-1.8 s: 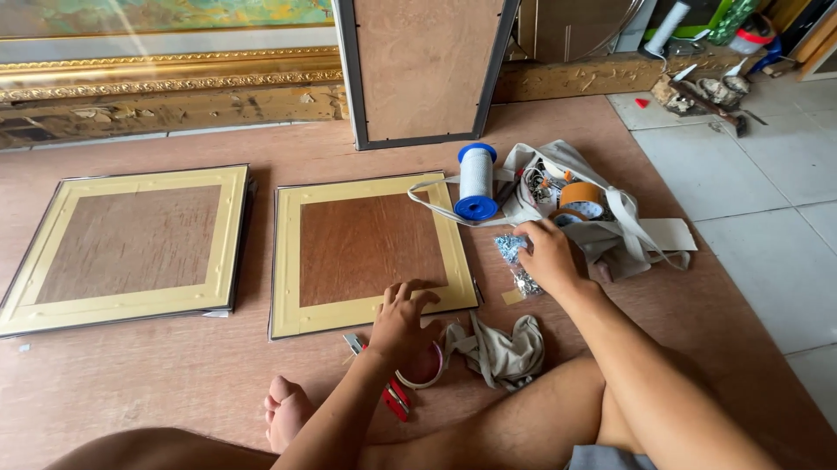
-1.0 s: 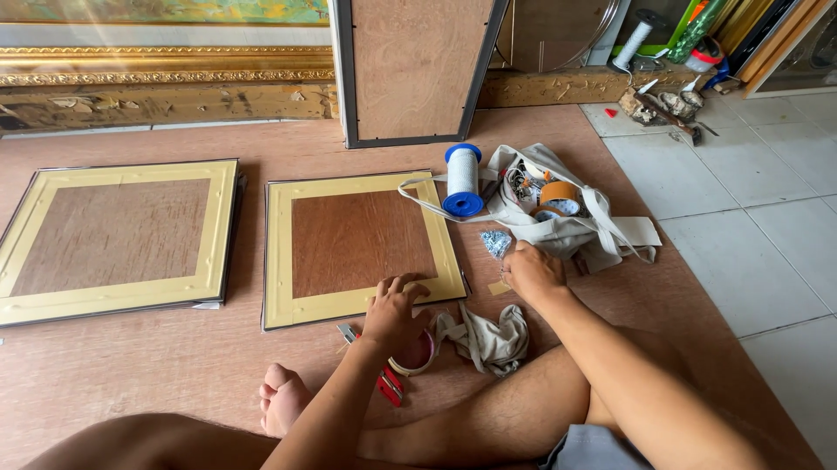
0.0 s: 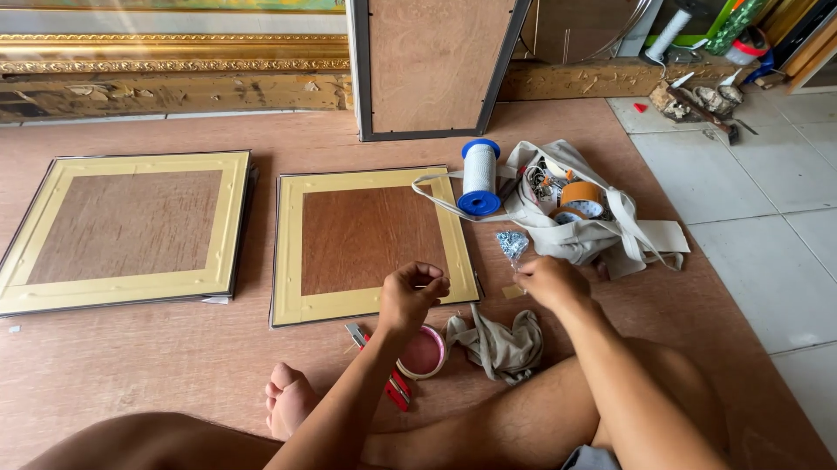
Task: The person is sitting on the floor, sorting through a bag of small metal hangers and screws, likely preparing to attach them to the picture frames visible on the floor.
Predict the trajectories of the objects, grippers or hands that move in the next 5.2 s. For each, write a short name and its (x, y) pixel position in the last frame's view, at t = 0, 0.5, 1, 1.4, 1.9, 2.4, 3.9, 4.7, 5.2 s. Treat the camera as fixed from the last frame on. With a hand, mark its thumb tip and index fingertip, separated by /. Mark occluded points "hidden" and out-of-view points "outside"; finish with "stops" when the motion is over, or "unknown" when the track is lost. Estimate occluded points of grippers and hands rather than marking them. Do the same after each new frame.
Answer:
small metal frame hangers: hidden hidden hidden hidden (503, 260) (443, 264) (438, 263) stops
left hand: (447, 283)/(440, 276) (436, 278)/(428, 273) (433, 279)/(424, 273) (432, 279)/(423, 273) (426, 272)/(423, 265) (446, 267)/(443, 260) (440, 269)/(438, 267) (435, 272)/(433, 273) (435, 271)/(432, 275)
right hand: (515, 278)/(514, 279) (521, 278)/(516, 276) (525, 278)/(517, 279) (525, 278)/(519, 279) (509, 261)/(506, 265) (444, 260)/(443, 268) (441, 256)/(438, 264) (439, 264)/(438, 271) (436, 266)/(434, 269)

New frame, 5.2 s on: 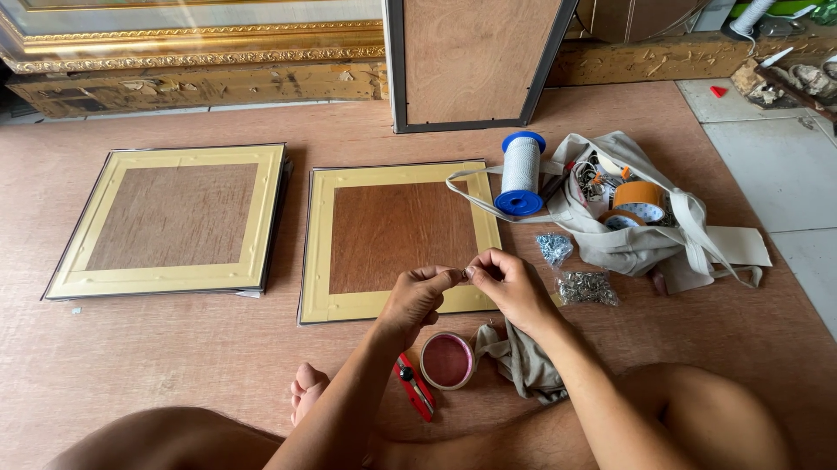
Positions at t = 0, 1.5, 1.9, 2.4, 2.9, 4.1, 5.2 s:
small metal frame hangers: (466, 273) (461, 278) (466, 276) (465, 272) (457, 283) (441, 264) (432, 269)
left hand: (463, 277)/(461, 281) (458, 278)/(451, 285) (459, 286)/(459, 286) (456, 274)/(456, 277) (455, 285)/(448, 293) (437, 270)/(438, 271) (430, 265)/(416, 261)
right hand: (465, 270)/(464, 273) (461, 273)/(461, 277) (470, 273)/(464, 279) (470, 261)/(462, 266) (455, 274)/(455, 271) (432, 289)/(435, 277) (464, 268)/(464, 263)

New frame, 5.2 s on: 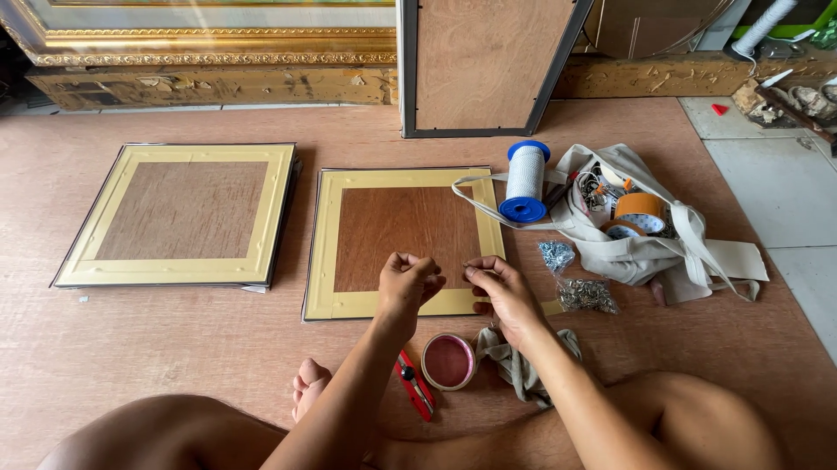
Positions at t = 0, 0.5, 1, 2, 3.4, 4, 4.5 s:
small metal frame hangers: (437, 270) (462, 268) (463, 269) (466, 275) (460, 279) (440, 264) (433, 259)
left hand: (434, 267)/(421, 263) (461, 270)/(461, 270) (456, 272)/(459, 270) (462, 279)/(464, 281) (459, 280)/(459, 267) (434, 265)/(435, 266) (428, 261)/(429, 260)
right hand: (468, 270)/(468, 265) (467, 269)/(466, 264) (465, 270)/(464, 264) (467, 275)/(463, 279) (463, 289)/(461, 291) (508, 269)/(507, 253) (485, 285)/(493, 268)

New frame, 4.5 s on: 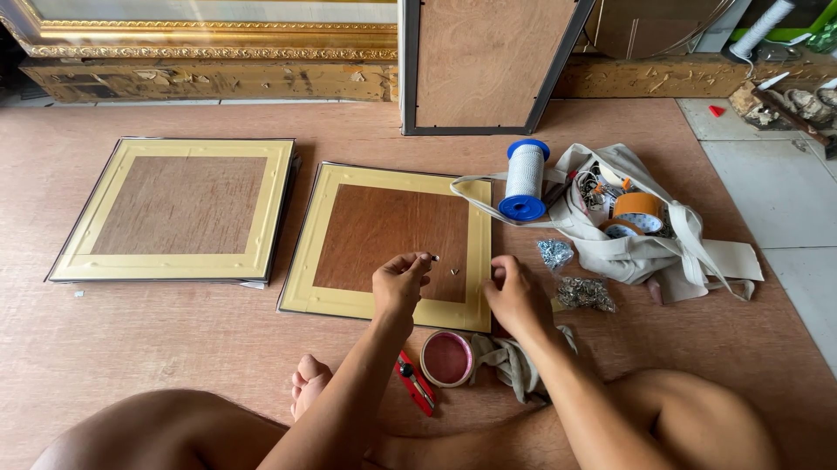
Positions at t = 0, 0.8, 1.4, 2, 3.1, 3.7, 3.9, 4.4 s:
small metal frame hangers: (433, 257) (447, 270) stops
small metal screw: (454, 272) (469, 270) (482, 269) hidden hidden hidden hidden hidden
left hand: (428, 258)/(429, 258) (442, 268)/(442, 269) (442, 270)/(443, 270) (442, 270)/(443, 271) (447, 264)/(448, 265) (447, 263)/(448, 266) (446, 265)/(448, 268) (439, 261)/(442, 264)
right hand: (485, 283)/(492, 267) (464, 287)/(463, 281) (481, 270)/(478, 273) (474, 286)/(476, 292) (465, 264)/(464, 260) (457, 272)/(455, 274) (450, 275)/(451, 281) (463, 272)/(465, 274)

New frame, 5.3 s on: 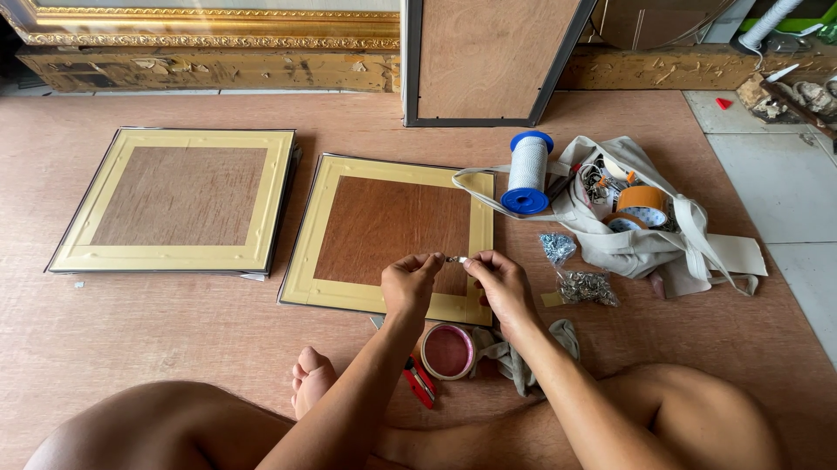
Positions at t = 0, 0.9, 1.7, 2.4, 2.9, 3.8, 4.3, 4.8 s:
small metal frame hangers: (456, 260) (454, 258) (452, 267) (458, 258) (456, 263) (467, 269) (444, 248) (456, 254)
left hand: (442, 257)/(441, 260) (446, 255)/(445, 257) (433, 259)/(434, 258) (447, 255)/(448, 256) (454, 258)/(450, 261) (459, 263)/(455, 269) (440, 245)/(438, 251) (452, 252)/(450, 253)
right hand: (466, 260)/(468, 264) (460, 260)/(460, 263) (458, 272)/(459, 277) (463, 261)/(464, 261) (456, 263)/(457, 262) (450, 271)/(450, 283) (465, 258)/(469, 249) (461, 258)/(459, 254)

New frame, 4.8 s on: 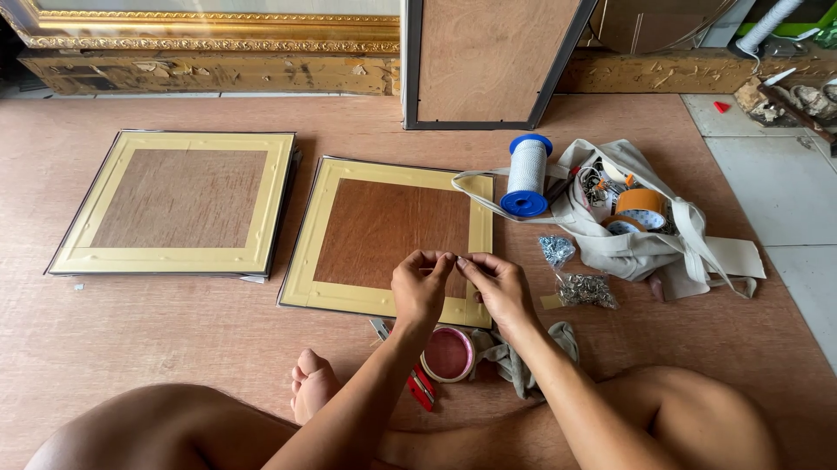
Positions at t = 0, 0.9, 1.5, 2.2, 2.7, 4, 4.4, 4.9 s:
left hand: (451, 255)/(449, 256) (443, 258)/(443, 261) (445, 266)/(446, 267) (451, 269)/(450, 272) (449, 269)/(447, 273) (462, 270)/(454, 264) (454, 261)/(454, 260) (458, 264)/(457, 264)
right hand: (460, 261)/(458, 257) (466, 262)/(471, 240) (459, 268)/(463, 243) (460, 273)/(461, 252) (448, 269)/(443, 255) (459, 261)/(451, 266) (464, 261)/(455, 268) (465, 262)/(460, 268)

